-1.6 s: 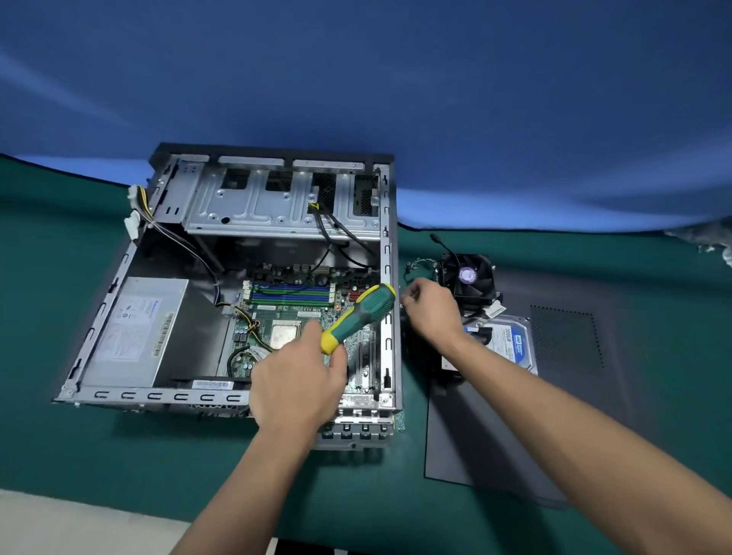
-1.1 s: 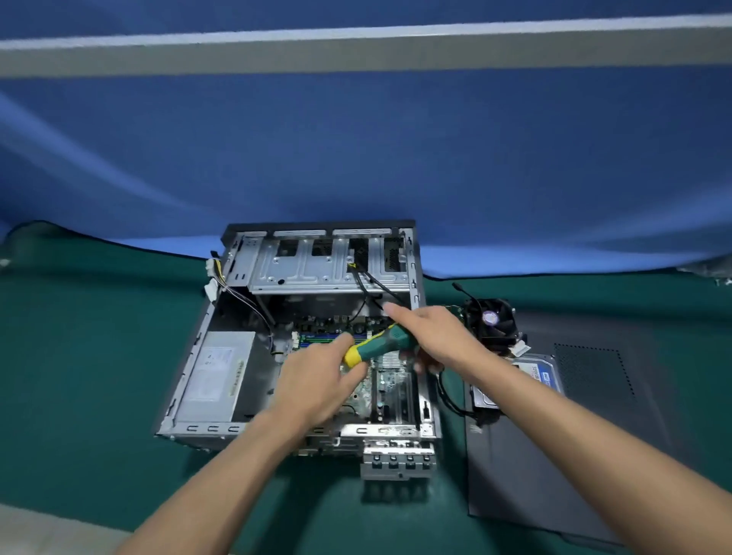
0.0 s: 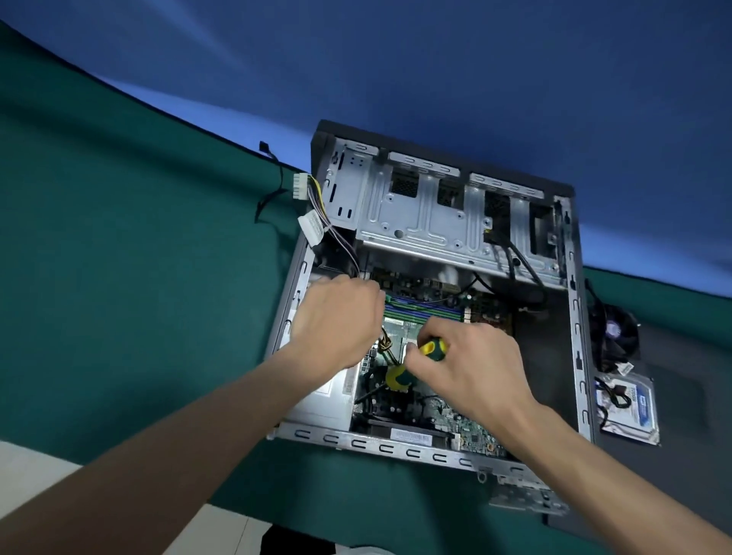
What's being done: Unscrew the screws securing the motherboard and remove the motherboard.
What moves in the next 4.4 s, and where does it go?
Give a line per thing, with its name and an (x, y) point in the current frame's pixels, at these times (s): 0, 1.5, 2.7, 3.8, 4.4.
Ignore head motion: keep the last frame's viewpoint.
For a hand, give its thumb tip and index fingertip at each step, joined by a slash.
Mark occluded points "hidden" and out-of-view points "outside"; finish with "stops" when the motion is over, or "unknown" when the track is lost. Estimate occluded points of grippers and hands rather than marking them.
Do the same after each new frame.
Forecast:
green and yellow screwdriver: (399, 377) (379, 392) (387, 409) (385, 398) (389, 394)
left hand: (372, 288)/(366, 307) (374, 286)/(367, 303) (381, 276)/(369, 302) stops
right hand: (406, 344)/(417, 347) (356, 352)/(404, 361) (387, 382)/(394, 368) (389, 386)/(387, 350) (384, 379)/(389, 350)

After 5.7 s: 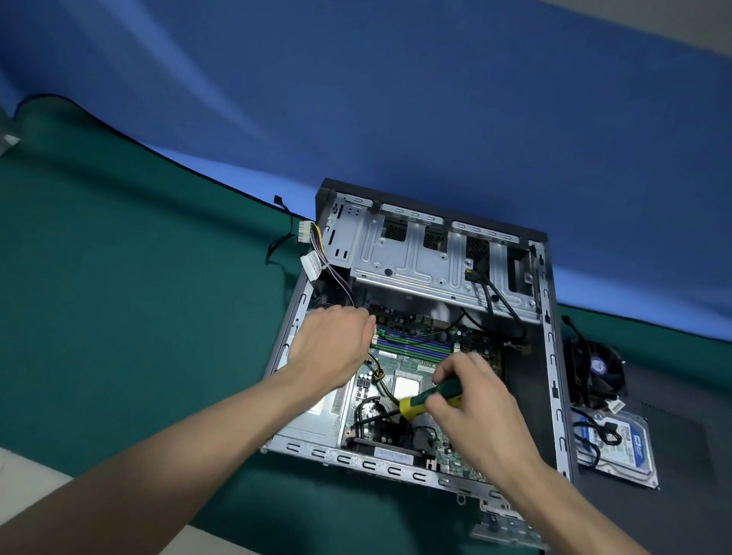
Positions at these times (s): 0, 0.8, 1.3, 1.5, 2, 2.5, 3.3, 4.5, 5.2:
green and yellow screwdriver: (409, 406) (549, 383) (592, 417) (582, 441) (689, 424) (700, 428) (557, 383) (603, 376) (449, 329)
small metal screw: hidden hidden (495, 396) (474, 374) hidden hidden hidden hidden hidden
left hand: (370, 309)/(359, 336) (387, 341)/(397, 337) (466, 380)/(487, 383) (471, 374)/(497, 379) (630, 420)/(642, 411) (643, 426)/(695, 388) (582, 357)/(559, 357) (573, 345)/(561, 333) (367, 316)/(364, 339)
right hand: (428, 390)/(433, 386) (604, 376)/(611, 372) (641, 417)/(648, 415) (600, 478)/(615, 465) (647, 428)/(660, 447) (647, 426)/(672, 449) (538, 388)/(535, 404) (611, 404)/(621, 396) (459, 304)/(471, 306)

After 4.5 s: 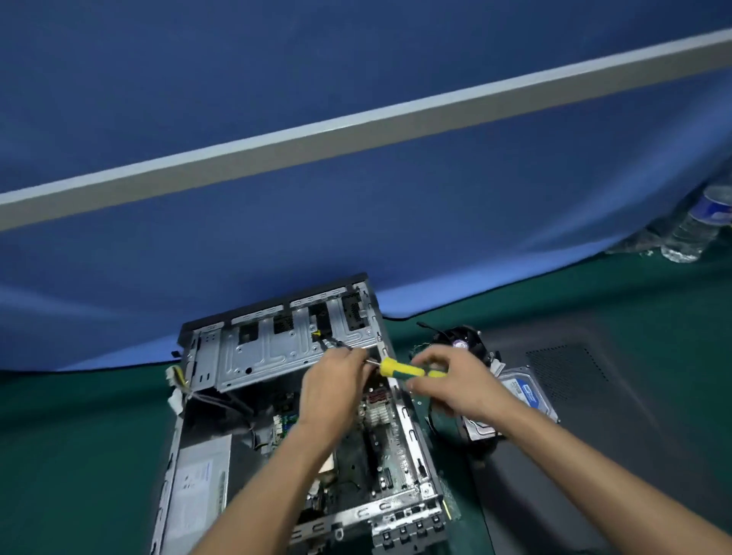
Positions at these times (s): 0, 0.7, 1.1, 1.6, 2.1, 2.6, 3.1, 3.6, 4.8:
green and yellow screwdriver: (389, 367) (277, 396) (268, 410) (256, 410) (254, 410) (246, 408) (242, 408) hidden (247, 419)
left hand: (370, 354)/(368, 348) (230, 418)/(239, 437) (219, 411)/(235, 438) (217, 411)/(227, 439) (215, 412)/(226, 439) (215, 414)/(224, 441) (215, 414)/(227, 438) (216, 413)/(228, 437) (276, 452)/(272, 448)
right hand: (404, 385)/(410, 374) (275, 372)/(287, 368) (262, 390)/(274, 385) (248, 391)/(258, 384) (245, 390)/(254, 382) (227, 387)/(233, 373) (210, 388)/(230, 378) (224, 396)/(231, 379) (218, 393)/(242, 386)

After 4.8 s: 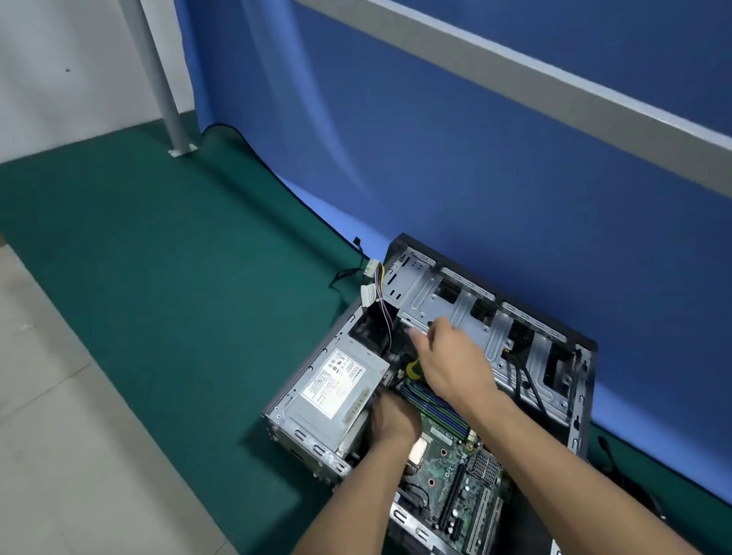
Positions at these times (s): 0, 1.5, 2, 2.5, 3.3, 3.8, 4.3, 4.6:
green and yellow screwdriver: (414, 370) (412, 358) (412, 355) (420, 354) (466, 394) (467, 418) (459, 428) (449, 445)
right hand: (414, 328)/(430, 339) (402, 329)/(412, 322) (402, 320)/(410, 325) (418, 337)/(422, 325) (473, 406)/(482, 389) (479, 428)/(489, 421) (471, 443)/(483, 432) (463, 472)/(470, 456)

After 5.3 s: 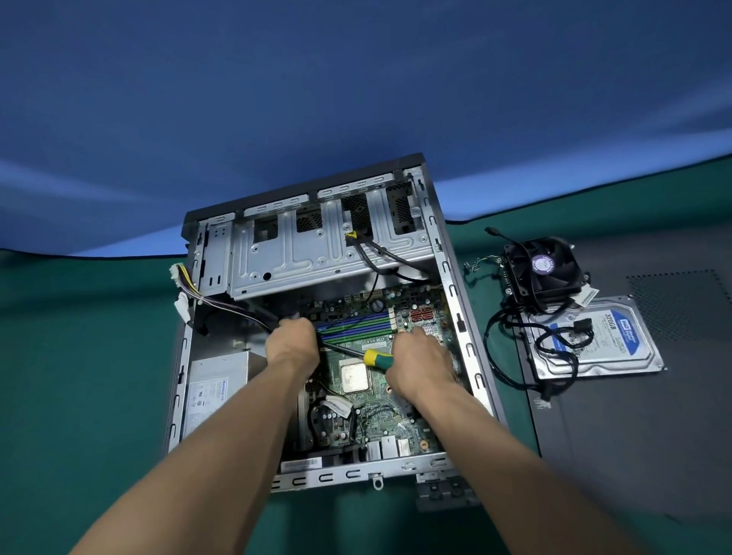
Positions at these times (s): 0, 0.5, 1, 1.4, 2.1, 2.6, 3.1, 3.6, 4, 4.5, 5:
green and yellow screwdriver: (372, 358) (369, 357) (372, 356) (370, 357) (367, 360) (365, 360) (360, 362) (360, 361) (353, 368) (451, 434) (718, 318)
left hand: (297, 344)/(297, 331) (296, 347)/(300, 341) (303, 350)/(300, 336) (297, 346)/(297, 337) (296, 346)/(299, 338) (300, 349)/(301, 341) (296, 344)/(299, 336) (304, 342)/(303, 338) (302, 327)/(299, 334) (361, 306)/(359, 300) (471, 299)/(464, 325)
right hand: (393, 373)/(397, 357) (392, 377)/(397, 358) (393, 378)/(396, 356) (394, 377)/(396, 359) (391, 375)/(396, 360) (391, 375)/(397, 361) (393, 371)/(397, 359) (390, 372)/(395, 360) (358, 363)/(384, 374) (361, 306)/(368, 328) (514, 304)/(521, 315)

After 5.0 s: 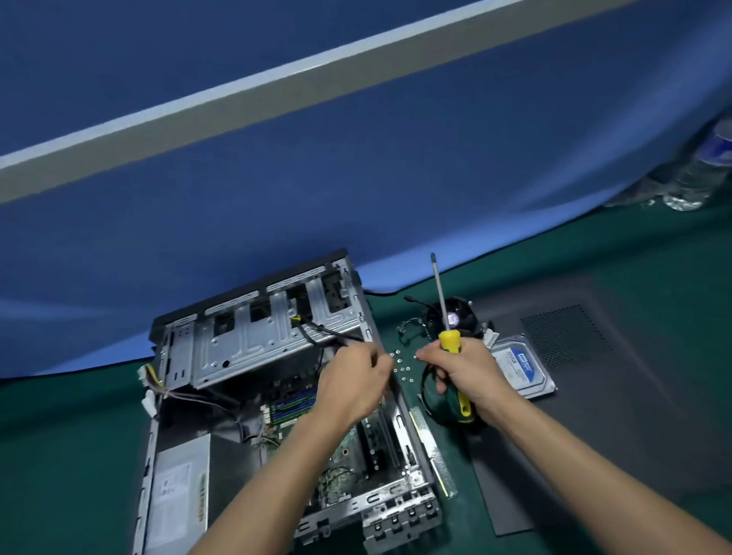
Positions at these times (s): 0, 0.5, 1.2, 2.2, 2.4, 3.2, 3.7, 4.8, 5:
green and yellow screwdriver: (450, 341) (419, 362) (417, 366) (364, 456) (364, 456) hidden hidden hidden hidden
green motherboard: (337, 441) (337, 441) (337, 441) (337, 441) (337, 441) (333, 441) (327, 426) (318, 403) (317, 402)
left hand: (382, 355)/(377, 376) (381, 350)/(380, 367) (381, 346)/(380, 365) (333, 382)/(340, 392) (304, 419)/(302, 410) (283, 438)/(275, 428) (281, 421)/(269, 415) (291, 423)/(291, 416) (300, 432)/(299, 430)
right hand: (416, 354)/(420, 361) (410, 376)/(415, 388) (409, 380)/(417, 393) (354, 371)/(366, 394) (322, 405)/(322, 417) (365, 414)/(359, 415) (355, 402)/(351, 413) (333, 407)/(331, 392) (325, 452)/(322, 423)

